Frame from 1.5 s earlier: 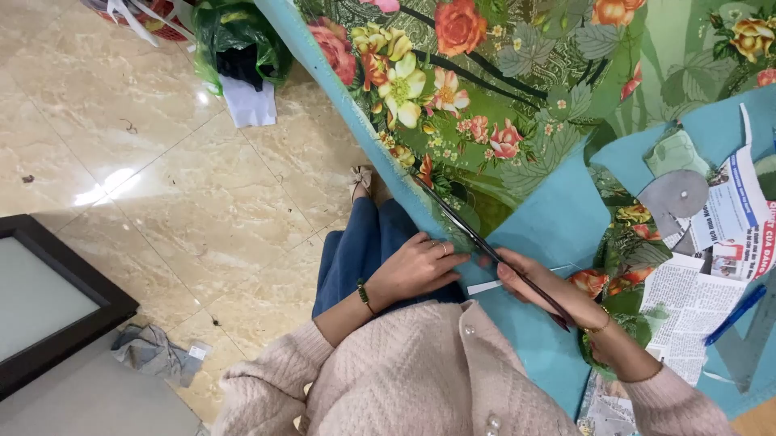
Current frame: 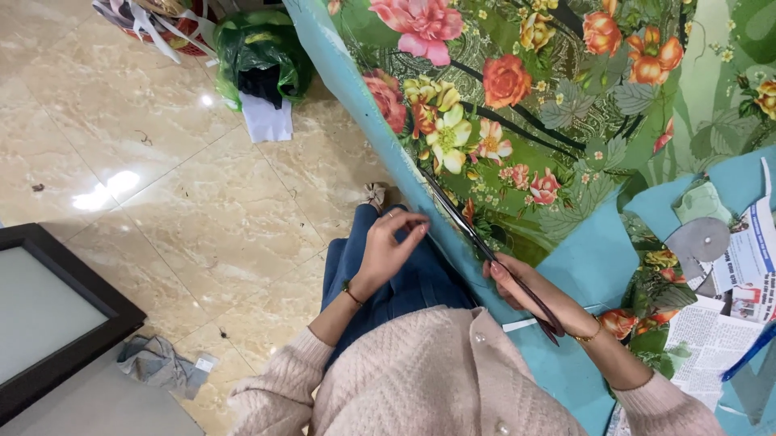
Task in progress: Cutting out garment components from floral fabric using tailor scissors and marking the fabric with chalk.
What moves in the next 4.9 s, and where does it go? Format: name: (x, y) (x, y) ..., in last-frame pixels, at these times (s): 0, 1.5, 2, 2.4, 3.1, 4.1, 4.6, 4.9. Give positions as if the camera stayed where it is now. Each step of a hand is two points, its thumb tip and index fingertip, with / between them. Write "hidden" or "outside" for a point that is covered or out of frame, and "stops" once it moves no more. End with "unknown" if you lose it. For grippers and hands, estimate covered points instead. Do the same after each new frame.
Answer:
large tailor scissors: (489, 254) (451, 202) (441, 190) (432, 179) (410, 146) (383, 96) (372, 75) (364, 65)
left hand: (428, 228)/(429, 221) (390, 157)/(392, 157) (384, 143)/(386, 144) (387, 138)/(389, 138) (383, 139)/(388, 140) (367, 136)/(374, 138) (360, 134)/(368, 136) (358, 136)/(365, 138)
right hand: (490, 260)/(484, 280) (448, 205)/(454, 232) (439, 188)/(434, 213) (427, 173)/(434, 190) (404, 138)/(410, 158) (371, 80)/(388, 113) (356, 54)/(372, 97) (349, 43)/(368, 92)

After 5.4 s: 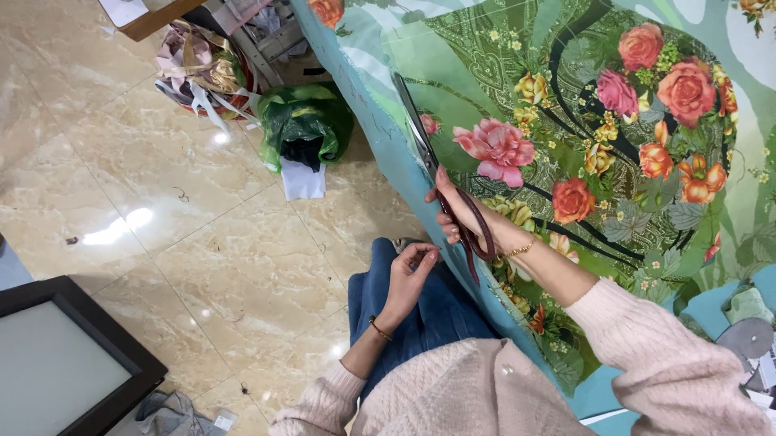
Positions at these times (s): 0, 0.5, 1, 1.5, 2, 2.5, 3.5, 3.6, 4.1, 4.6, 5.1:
large tailor scissors: (439, 178) (425, 153) (419, 137) (417, 129) (445, 169) (680, 372) (762, 376) (766, 369) (765, 352) (764, 334) (767, 337)
left hand: (435, 249)/(440, 249) (432, 248)/(437, 249) (429, 248)/(434, 248) (426, 247)/(432, 247) (427, 254)/(432, 252) (524, 303)/(524, 293) (664, 332)/(672, 308) (682, 322)/(695, 293) (696, 305)/(715, 274) (653, 328)/(678, 306) (558, 336)/(575, 323)
right hand: (437, 166)/(428, 199) (424, 143)/(416, 178) (415, 127)/(412, 162) (414, 117)/(407, 152) (444, 164)/(437, 188) (694, 394)/(650, 349) outside/(753, 365) outside/(754, 356) outside/(750, 338) outside/(728, 323) outside/(740, 321)

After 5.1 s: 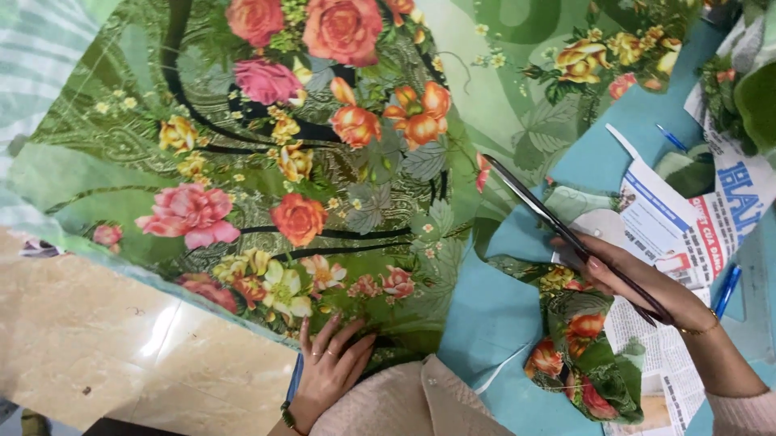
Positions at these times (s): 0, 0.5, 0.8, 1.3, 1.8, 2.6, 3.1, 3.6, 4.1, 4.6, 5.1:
left hand: (369, 351)/(373, 334) (369, 358)/(372, 348) (350, 385)/(352, 376) (329, 391)/(327, 385) (193, 297)/(176, 288) outside outside (303, 39)/(299, 35) outside (320, 93)/(316, 66) (316, 326)/(319, 312)
right hand: (587, 264)/(557, 234) (581, 265)/(544, 246) (577, 265)/(543, 246) (578, 256)/(549, 239) (574, 252)/(556, 233) (569, 277)/(561, 251) (558, 277)/(558, 247) (561, 277)/(559, 247) (561, 275)/(561, 244) (557, 277)/(557, 244) (573, 279)/(560, 245)

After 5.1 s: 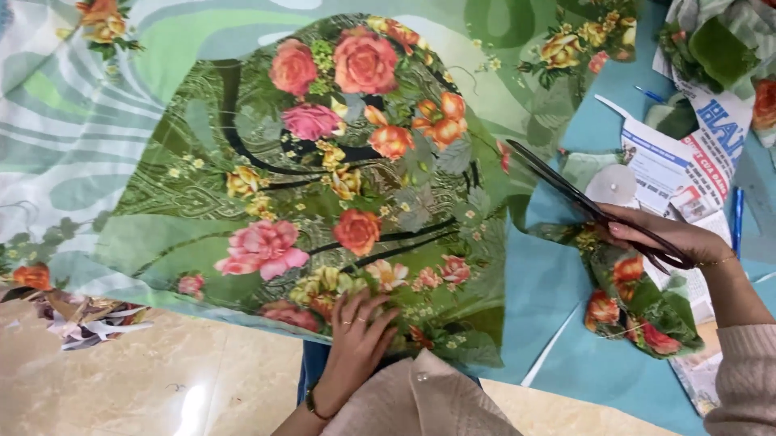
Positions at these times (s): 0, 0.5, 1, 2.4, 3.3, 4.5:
large tailor scissors: (599, 213) (597, 197) (586, 195) (545, 185) (515, 166) (500, 114)
left hand: (396, 326)/(397, 311) (429, 315)/(429, 298) (435, 303)/(438, 287) (382, 337)/(380, 322) (383, 335)/(378, 322) (384, 330)/(383, 317)
right hand: (608, 231)/(586, 208) (613, 211)/(571, 193) (606, 206)/(572, 217) (555, 193)/(524, 200) (515, 172)/(506, 196) (494, 116)/(498, 147)

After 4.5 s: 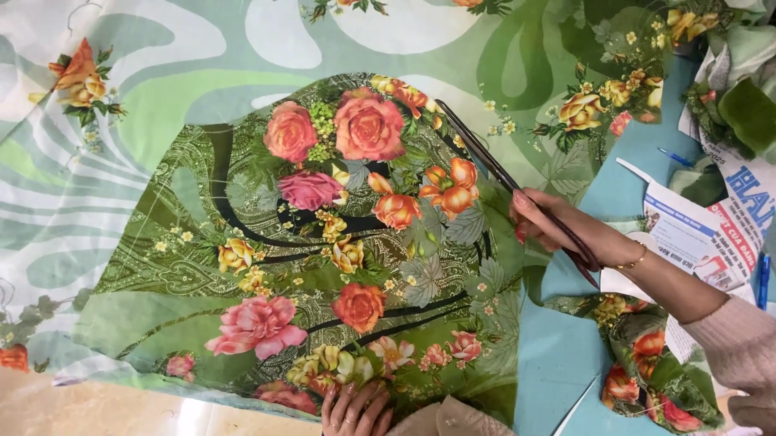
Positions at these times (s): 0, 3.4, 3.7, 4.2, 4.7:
large tailor scissors: (519, 194) outside outside outside outside
left hand: (388, 408)/(387, 391) (68, 431)/(70, 412) (33, 394)/(24, 382) (28, 373)/(12, 362) (81, 326)/(76, 306)
right hand: (513, 198)/(516, 226) outside outside outside outside

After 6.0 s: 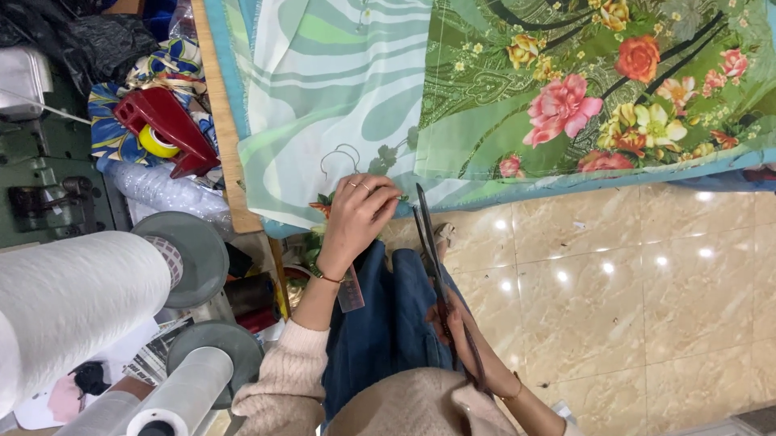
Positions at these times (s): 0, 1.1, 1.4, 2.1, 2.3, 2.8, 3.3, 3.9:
large tailor scissors: (444, 294) (408, 251) (410, 257) (412, 262) (418, 245) (418, 240) (422, 214) (429, 188)
left hand: (394, 195)/(397, 194) (397, 199)/(399, 199) (394, 199)/(397, 198) (388, 200)/(391, 201) (388, 201)/(390, 201) (386, 198)/(388, 198) (384, 196)/(385, 197) (322, 109)/(314, 100)
right hand: (455, 308)/(430, 274) (410, 261)/(384, 283) (419, 268)/(394, 250) (413, 272)/(403, 286) (417, 242)/(396, 278) (427, 241)/(396, 250) (431, 215)/(400, 227) (434, 179)/(407, 202)

